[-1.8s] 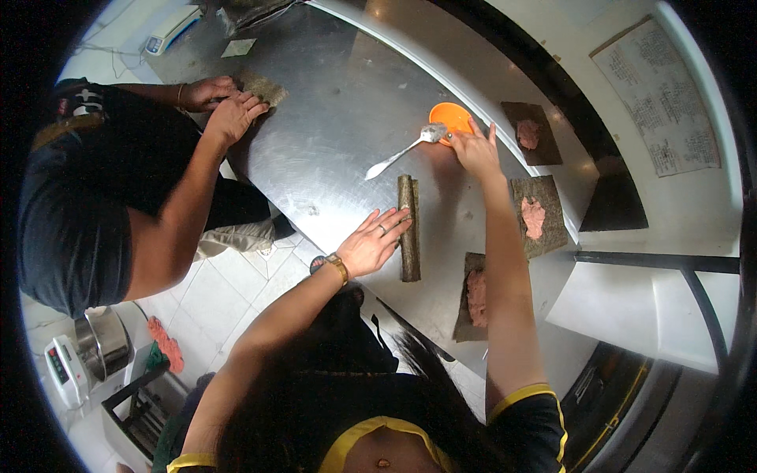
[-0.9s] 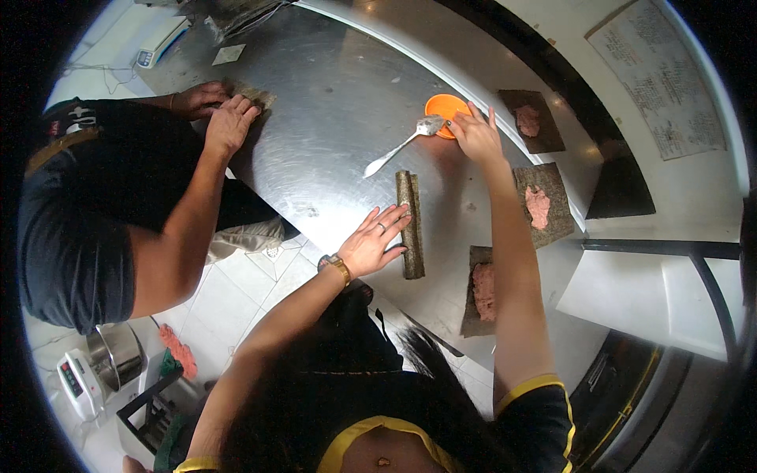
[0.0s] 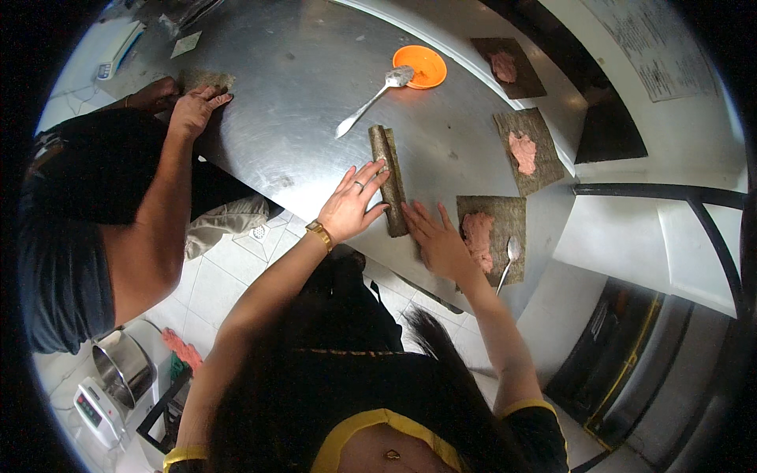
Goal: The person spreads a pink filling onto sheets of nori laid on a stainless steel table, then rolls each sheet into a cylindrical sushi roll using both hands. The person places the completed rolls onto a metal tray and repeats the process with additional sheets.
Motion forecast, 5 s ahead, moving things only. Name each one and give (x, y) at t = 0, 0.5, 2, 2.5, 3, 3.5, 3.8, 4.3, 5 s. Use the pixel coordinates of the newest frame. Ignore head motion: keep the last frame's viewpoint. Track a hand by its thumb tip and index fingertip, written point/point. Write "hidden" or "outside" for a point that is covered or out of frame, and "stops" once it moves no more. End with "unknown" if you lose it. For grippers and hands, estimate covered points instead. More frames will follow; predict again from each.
rolled nori sushi roll: (388, 181) (391, 183) (386, 205) (384, 205) (380, 207) stops
small metal spoon: (509, 261) (509, 261) (509, 261) (509, 261) (509, 261) (499, 258) (499, 256) (475, 275) (479, 248)
left hand: (384, 206)/(386, 172) (383, 205)/(387, 174) (351, 194)/(371, 175) (352, 198)/(362, 185) (351, 205)/(367, 187) (377, 225)/(397, 205) (401, 233)/(413, 215) (407, 236)/(417, 220) (415, 243)/(424, 224)
right hand: (422, 245)/(406, 214) (411, 166)/(394, 141) (385, 222)/(390, 206) (397, 222)/(402, 213) (477, 264)/(491, 253) (495, 280)/(505, 279) (494, 270)/(500, 269) (478, 288)/(476, 277) (483, 254)/(487, 247)

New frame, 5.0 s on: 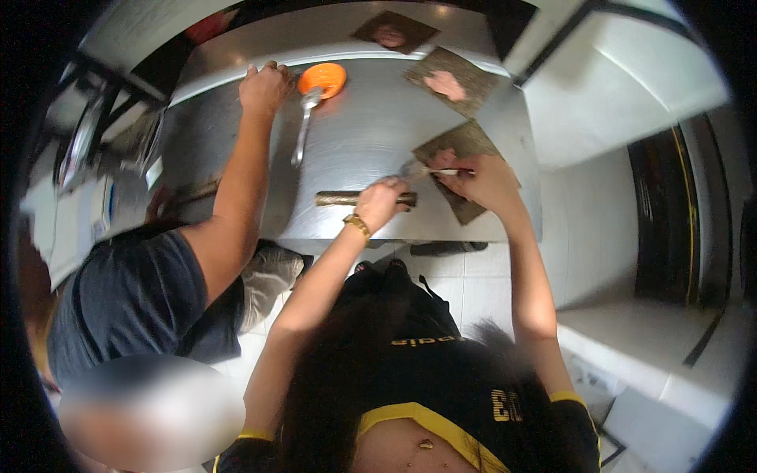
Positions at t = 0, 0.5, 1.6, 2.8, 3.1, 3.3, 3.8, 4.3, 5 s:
rolled nori sushi roll: (365, 199) (379, 194) (395, 196) (363, 202) (376, 224) (386, 231) (388, 257) (436, 377) (514, 462)
small metal spoon: (440, 171) (305, 173) hidden (498, 181) (498, 181) (498, 181) hidden hidden hidden
left hand: (407, 209)/(405, 189) (399, 210)/(390, 187) (393, 200)/(392, 188) (341, 219)/(340, 201) (343, 257)/(333, 235) (345, 243)/(351, 257) (395, 276)/(385, 273) (453, 380)/(437, 380) (528, 460)/(518, 465)
right hand: (454, 177)/(457, 171) (315, 156)/(316, 157) (306, 178)/(311, 174) (396, 205)/(387, 180) (387, 225)/(373, 222) (398, 231)/(383, 232) (399, 245)/(377, 251) (434, 368)/(430, 380) (509, 463)/(508, 466)

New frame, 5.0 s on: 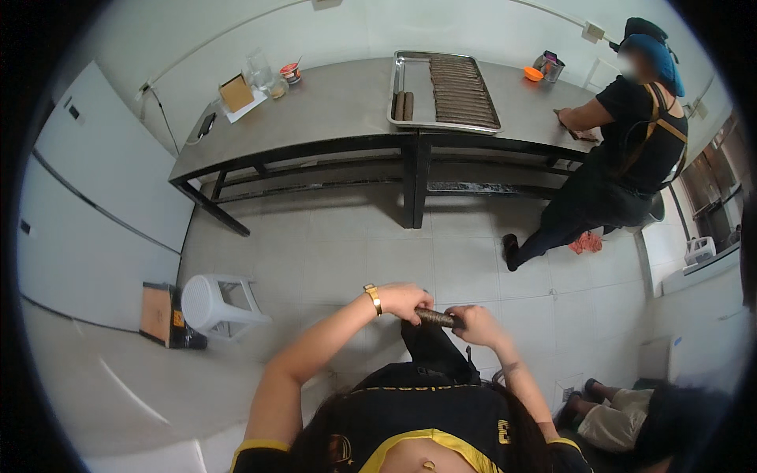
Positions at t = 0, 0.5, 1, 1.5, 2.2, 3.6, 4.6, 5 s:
rolled nori sushi roll: (435, 317) (423, 159) (431, 118) (425, 131) (425, 132) (425, 121) hidden hidden
left hand: (417, 326)/(427, 309) (407, 148)/(418, 145) (423, 103)/(433, 108) (422, 115)/(429, 122) (422, 107)/(429, 117) (353, 189)/(355, 193) (398, 290)/(400, 289) (452, 323)/(453, 317)
right hand: (456, 331)/(449, 316) (435, 167)/(435, 159) (428, 122)/(436, 120) (421, 133)/(431, 130) (423, 139)/(430, 144) (387, 308)/(389, 316) (393, 449)/(397, 446) outside

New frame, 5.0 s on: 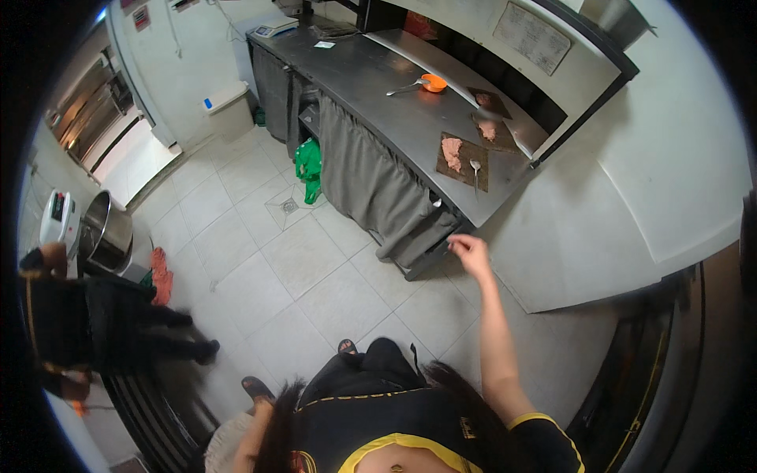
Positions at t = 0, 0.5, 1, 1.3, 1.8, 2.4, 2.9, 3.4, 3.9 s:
nori sheet with pink filling: (462, 161) (462, 161) (462, 160) (463, 167) (450, 150) (436, 141) stops
small metal spoon: (475, 174) (475, 174) (477, 170) (482, 177) (469, 167) (453, 124) (438, 126) (438, 136) (442, 124)
left hand: (283, 405)/(280, 403) (323, 201)/(324, 200) (436, 166)/(437, 167) (443, 171)/(441, 172) (435, 154)/(434, 153) (415, 137)/(420, 144) (409, 138)/(410, 145) stops
right hand: (454, 244)/(450, 238) (483, 123)/(486, 129) (481, 198)/(486, 194) (481, 205)/(484, 201) (470, 194)/(471, 189) (459, 155)/(455, 146) (444, 147)/(438, 148) (441, 160)/(434, 155) (446, 159)/(439, 143)

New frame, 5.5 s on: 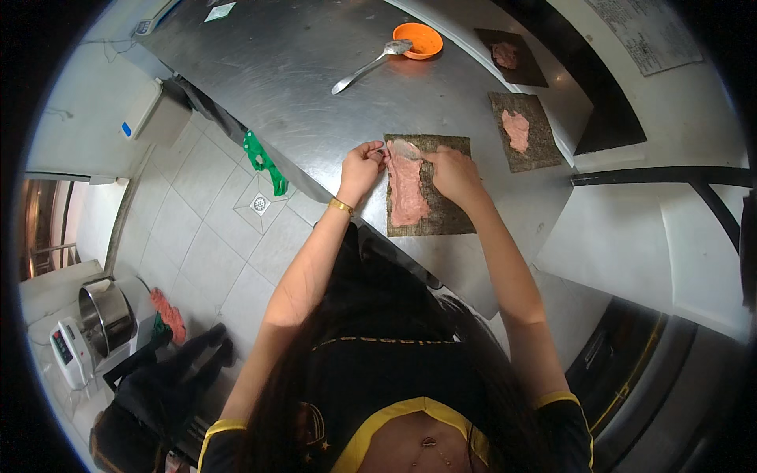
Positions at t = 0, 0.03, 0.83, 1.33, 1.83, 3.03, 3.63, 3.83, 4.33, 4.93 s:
small metal spoon: (428, 157) (428, 157) (436, 145) (447, 137) (441, 165) (428, 204) (433, 231) (445, 221) (441, 233) (447, 173)
left hand: (380, 149)/(383, 145) (380, 148)/(384, 144) (382, 135)/(383, 137) (381, 133)/(381, 137) (380, 150)/(384, 157) (377, 187)/(387, 186) (377, 190)/(385, 187) (376, 202)/(384, 202) (381, 219)/(383, 214) (381, 219)/(383, 212)
right hand: (441, 163)/(426, 156) (440, 165)/(424, 159) (445, 149)/(431, 140) (455, 145)/(440, 136) (451, 172)/(439, 161) (434, 214)/(432, 206) (440, 245)/(433, 228) (454, 236)/(443, 217) (448, 244)/(437, 231) (464, 181)/(447, 171)

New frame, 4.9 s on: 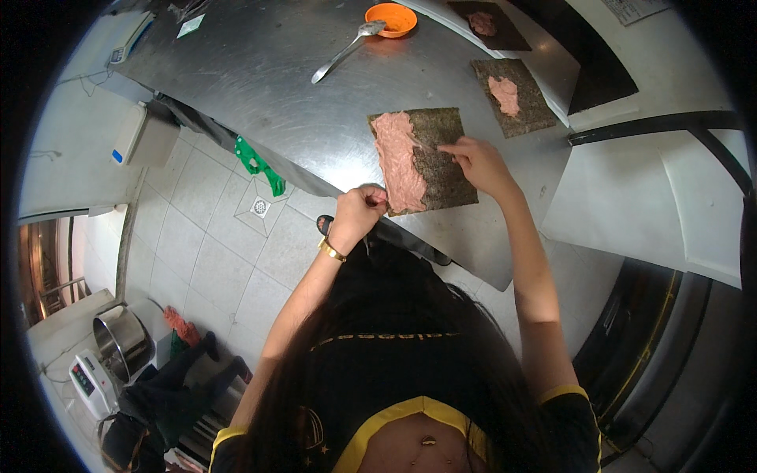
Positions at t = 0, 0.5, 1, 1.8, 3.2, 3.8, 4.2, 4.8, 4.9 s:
small metal spoon: (441, 149) (437, 175) (448, 195) (410, 112) (418, 99) (436, 110) (425, 146) (439, 144) (432, 140)
left hand: (380, 205)/(382, 197) (380, 205)/(382, 196) (381, 206)/(383, 195) (385, 206)/(385, 196) (363, 117)/(357, 118) stops
right hand: (460, 155)/(441, 148) (449, 180)/(431, 176) (463, 204)/(444, 193) (412, 124)/(409, 116) (415, 98)/(416, 103) (454, 112)/(439, 109) (438, 154)/(424, 141) (453, 150)/(438, 139) (449, 147)/(433, 137)

